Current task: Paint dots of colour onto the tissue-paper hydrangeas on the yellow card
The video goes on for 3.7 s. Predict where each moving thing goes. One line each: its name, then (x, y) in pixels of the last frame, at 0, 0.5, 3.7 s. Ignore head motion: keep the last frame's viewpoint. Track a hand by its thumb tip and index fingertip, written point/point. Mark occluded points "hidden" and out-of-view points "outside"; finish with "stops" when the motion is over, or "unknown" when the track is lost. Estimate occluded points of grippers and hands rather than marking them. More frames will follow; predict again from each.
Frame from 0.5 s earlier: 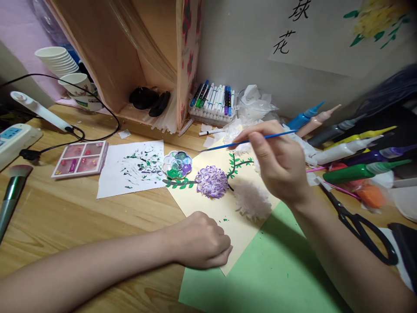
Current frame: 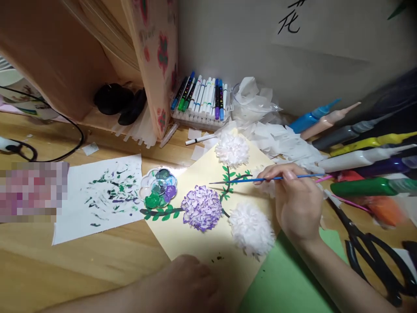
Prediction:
thin blue paintbrush: (266, 179) (266, 185) (219, 153)
left hand: outside/(206, 310) outside/(196, 310) unknown
right hand: (282, 172)/(267, 178) (273, 180)/(258, 186) (222, 137)/(213, 157)

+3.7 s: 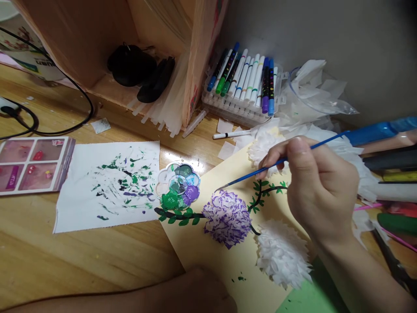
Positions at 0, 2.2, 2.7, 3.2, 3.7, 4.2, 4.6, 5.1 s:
thin blue paintbrush: (281, 161) hidden hidden hidden hidden hidden outside outside

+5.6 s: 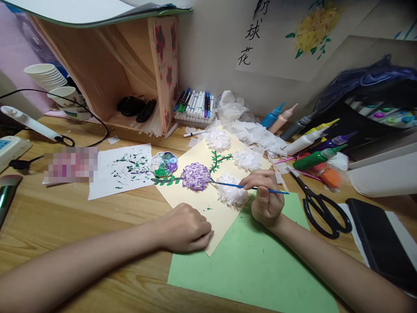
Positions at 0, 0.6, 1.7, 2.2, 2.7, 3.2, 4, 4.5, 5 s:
thin blue paintbrush: (251, 187) (258, 193) (220, 169) (250, 197) (248, 202) (256, 205) (253, 201) (250, 199) (249, 202)
right hand: (263, 188)/(246, 190) (273, 195)/(251, 193) (231, 169)/(217, 171) (257, 198)/(250, 200) (248, 202)/(242, 203) (256, 204)/(249, 206) (254, 201)/(248, 203) (251, 200)/(244, 202) (251, 203)/(244, 205)

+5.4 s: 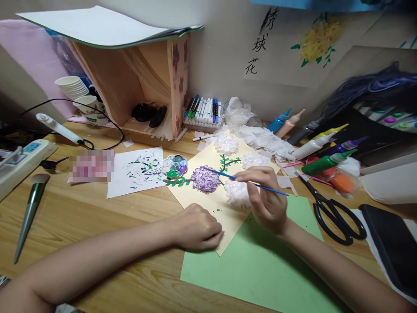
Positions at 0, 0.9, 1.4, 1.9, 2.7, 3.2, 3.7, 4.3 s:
thin blue paintbrush: (248, 181) (222, 163) (266, 202) (262, 201) (264, 204) (263, 198) (265, 201) (253, 193)
right hand: (249, 185)/(239, 183) (227, 166)/(217, 167) (268, 203)/(261, 203) (262, 201)/(256, 203) (262, 203)/(256, 205) (263, 199)/(257, 200) (265, 200)/(259, 201) (256, 196)/(247, 192)

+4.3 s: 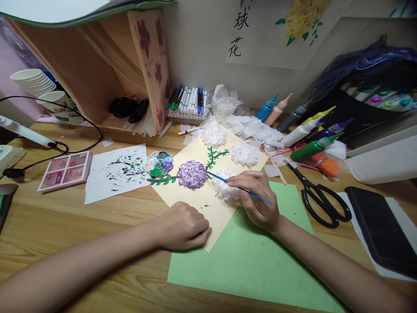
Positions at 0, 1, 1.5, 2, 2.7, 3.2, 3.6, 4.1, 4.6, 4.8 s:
thin blue paintbrush: (238, 187) (281, 177) (319, 207) (330, 201) (324, 203) (342, 188) (379, 156) (326, 153) (317, 193) (177, 229)
yellow card with tissue-paper hydrangeas: (209, 180) (207, 179) (208, 191) (212, 196) (209, 187) stops
small flower-shaped paint palette: (159, 164) (159, 164) (159, 164) (159, 164) (159, 164) (160, 153) (164, 151) (168, 151) (162, 153) (101, 148)
left hand: (209, 231)/(195, 235) (216, 265)/(221, 230) (165, 252)/(197, 242) (171, 267)/(196, 257) (154, 239)/(174, 233) (163, 166)/(157, 140) (158, 145)/(156, 139) (161, 144)/(157, 138) (150, 144)/(147, 143) (87, 149)/(89, 153)
right hand: (242, 190)/(231, 186) (295, 184)/(282, 181) (331, 215)/(316, 210) (340, 206)/(324, 200) (338, 211)/(322, 204) unknown

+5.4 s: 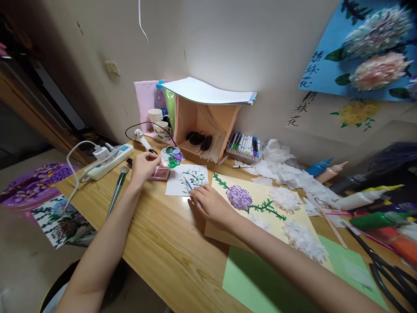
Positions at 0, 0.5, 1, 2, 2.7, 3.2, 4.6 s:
thin blue paintbrush: (191, 189) (193, 181) (183, 159) (187, 156) (183, 156) (181, 160) (202, 188)
small flower-shaped paint palette: (171, 156) (168, 157) (162, 156) (157, 154) (157, 153) (156, 153) (322, 190)
left hand: (160, 158)/(160, 159) (158, 158)/(158, 159) (152, 157)/(153, 158) (147, 156)/(148, 157) (147, 156)/(148, 156) (146, 156)/(147, 156) (291, 179)/(280, 180)
right hand: (194, 200)/(189, 196) (194, 182)/(191, 188) (183, 153)/(182, 159) (185, 150)/(186, 159) (183, 156)/(182, 161) (180, 159)/(180, 165) (335, 185)/(333, 176)

